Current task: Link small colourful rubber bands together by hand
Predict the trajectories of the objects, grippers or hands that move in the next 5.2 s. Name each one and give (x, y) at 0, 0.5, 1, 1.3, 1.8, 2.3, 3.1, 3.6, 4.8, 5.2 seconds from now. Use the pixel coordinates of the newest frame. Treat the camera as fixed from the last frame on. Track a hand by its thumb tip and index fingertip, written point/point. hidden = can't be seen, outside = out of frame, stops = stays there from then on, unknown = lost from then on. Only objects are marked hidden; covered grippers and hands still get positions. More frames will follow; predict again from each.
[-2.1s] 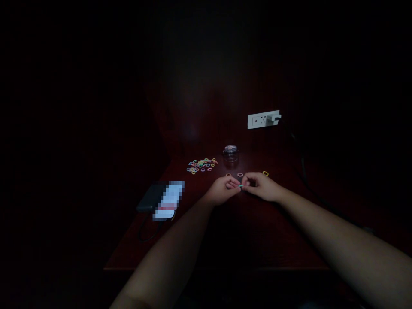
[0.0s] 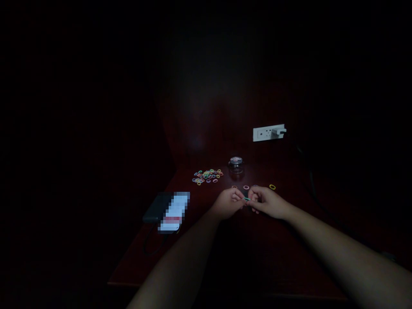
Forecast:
right hand: (244, 204)/(250, 202) (245, 200)/(251, 201) (246, 199)/(250, 199) (245, 199)/(250, 199) (246, 200)/(249, 201) (248, 196)/(251, 199) (250, 192)/(254, 195) (250, 194)/(251, 195) (248, 200)/(250, 202) (248, 199)/(250, 202)

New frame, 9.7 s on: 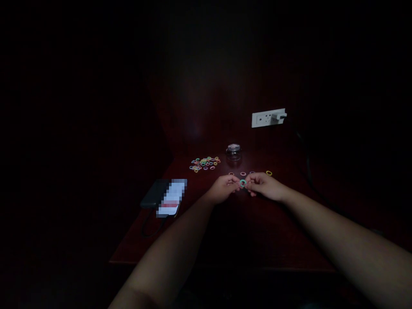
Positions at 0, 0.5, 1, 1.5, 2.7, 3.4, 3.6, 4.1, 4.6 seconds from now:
green rubber band: (243, 184) (243, 183) (242, 183) (231, 179) (221, 174) stops
left hand: (244, 184)/(241, 185) (243, 184)/(240, 182) (244, 187)/(241, 179) (232, 179)/(229, 177) unknown
right hand: (243, 187)/(246, 187) (243, 186)/(246, 187) (243, 187)/(246, 188) (243, 188)/(246, 189) (277, 163)/(272, 167) (286, 163)/(281, 167) (285, 164)/(281, 168) unknown

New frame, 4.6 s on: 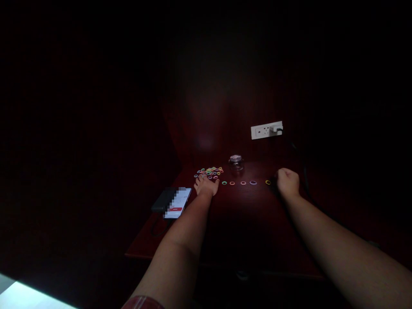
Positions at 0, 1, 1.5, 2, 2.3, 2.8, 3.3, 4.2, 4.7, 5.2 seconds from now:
left hand: (219, 179)/(205, 175) (203, 177)/(201, 177) (210, 177)/(214, 173) (215, 189)/(217, 185) (222, 188)/(222, 182) (239, 194)/(237, 183) (237, 198)/(233, 186) (224, 195)/(218, 182) (208, 192)/(209, 186) (212, 188)/(215, 186)

